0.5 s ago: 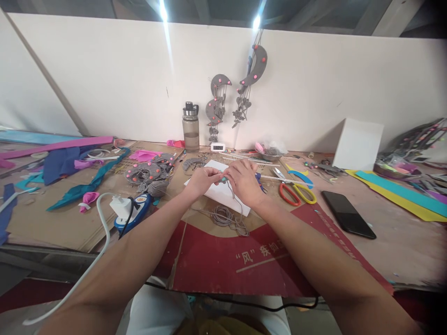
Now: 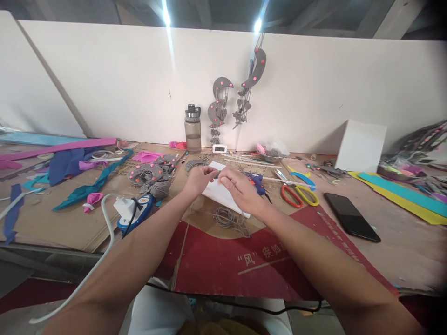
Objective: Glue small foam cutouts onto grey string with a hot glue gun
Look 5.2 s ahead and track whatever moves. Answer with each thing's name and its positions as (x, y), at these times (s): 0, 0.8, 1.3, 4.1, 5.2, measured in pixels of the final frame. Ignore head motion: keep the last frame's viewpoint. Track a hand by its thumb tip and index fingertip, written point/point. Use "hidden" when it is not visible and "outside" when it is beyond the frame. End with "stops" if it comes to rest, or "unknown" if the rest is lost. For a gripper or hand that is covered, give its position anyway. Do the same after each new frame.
blue hot glue gun: (257, 182) (257, 182) (257, 182) (255, 170) (236, 172)
grey string: (229, 218) (227, 217) (200, 185) (224, 218) (224, 217)
small teal and grey foam cutout: (218, 178) (215, 166) (207, 159) (209, 160) (212, 165)
left hand: (219, 172)/(219, 176) (213, 164)/(213, 167) (207, 157)/(204, 163) (208, 158)/(207, 159) (213, 163)/(209, 167)
right hand: (222, 179)/(220, 189) (218, 187)/(213, 189) (201, 208)/(200, 209) (252, 178)/(256, 179) (235, 183)/(233, 183)

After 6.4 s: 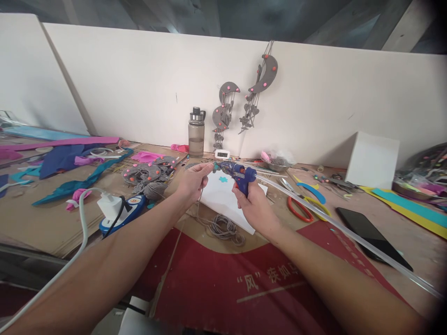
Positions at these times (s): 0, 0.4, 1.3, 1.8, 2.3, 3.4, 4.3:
blue hot glue gun: (240, 175) (240, 175) (240, 175) (240, 176) (246, 173) (265, 193) (265, 193)
small teal and grey foam cutout: (215, 167) (215, 167) (215, 167) (215, 167) (211, 165) (220, 165) (224, 171)
left hand: (215, 165)/(212, 168) (215, 165)/(212, 168) (215, 165)/(213, 169) (215, 165)/(213, 169) (211, 164)/(207, 169) (217, 163)/(218, 166) (225, 167)/(223, 173)
right hand: (236, 188)/(236, 187) (237, 188)/(236, 188) (236, 189)/(235, 188) (237, 190)/(235, 189) (242, 184)/(238, 185) (220, 173)/(227, 169) (231, 169)/(233, 174)

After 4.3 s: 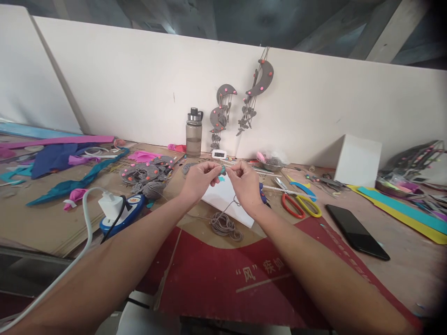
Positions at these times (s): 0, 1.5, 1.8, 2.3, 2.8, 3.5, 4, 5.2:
blue hot glue gun: (262, 193) (262, 193) (262, 193) (262, 193) (262, 193) (262, 193) (262, 193) (256, 170)
small teal and grey foam cutout: (223, 170) (226, 174) (224, 175) (224, 176) (223, 176) (224, 177) (218, 176) (215, 177)
left hand: (223, 167)/(222, 173) (207, 174)/(208, 174) (216, 169)/(219, 172) (224, 177)/(223, 179) (222, 176)/(222, 178) (224, 176)/(222, 179) (218, 174)/(215, 178) (215, 175)/(213, 178)
right hand: (229, 169)/(231, 173) (231, 174)/(229, 177) (230, 175)/(228, 178) (228, 176)/(226, 179) (226, 176)/(224, 179) (226, 176)/(225, 179) (229, 175)/(227, 179) (254, 175)/(255, 175)

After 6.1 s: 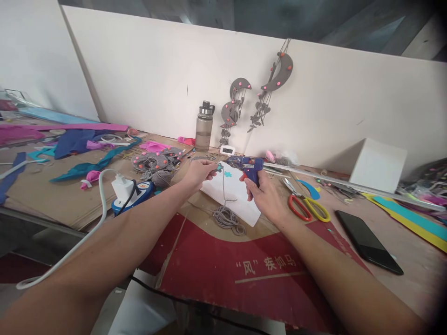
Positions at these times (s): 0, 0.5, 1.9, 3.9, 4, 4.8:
small teal and grey foam cutout: (220, 167) (221, 167) (219, 165) (237, 176) stops
left hand: (220, 166)/(217, 168) (220, 166)/(218, 169) (219, 165)/(216, 167) (236, 179)/(234, 178) (235, 179)/(233, 178) (238, 179)/(237, 178)
right hand: (247, 178)/(245, 175) (244, 181)/(244, 173) (248, 178)/(248, 172) (246, 178)/(246, 182) stops

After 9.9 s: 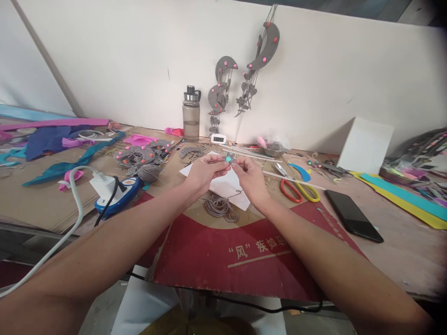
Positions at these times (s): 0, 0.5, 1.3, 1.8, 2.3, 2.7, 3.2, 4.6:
small teal and grey foam cutout: (228, 159) (229, 160) (226, 166) (229, 169) (228, 168) (228, 168) (230, 171) (172, 134)
left hand: (231, 163)/(224, 161) (232, 165)/(227, 167) (230, 169)/(223, 167) (227, 171)/(226, 172) (229, 167)/(224, 166) (228, 167)/(224, 165) (233, 170)/(228, 168) (173, 133)/(172, 132)
right hand: (233, 164)/(233, 165) (233, 164)/(233, 167) (231, 169)/(231, 169) (231, 172)/(231, 170) (232, 169)/(232, 172) (233, 168)/(233, 171) (234, 169)/(232, 170) (242, 196)/(236, 199)

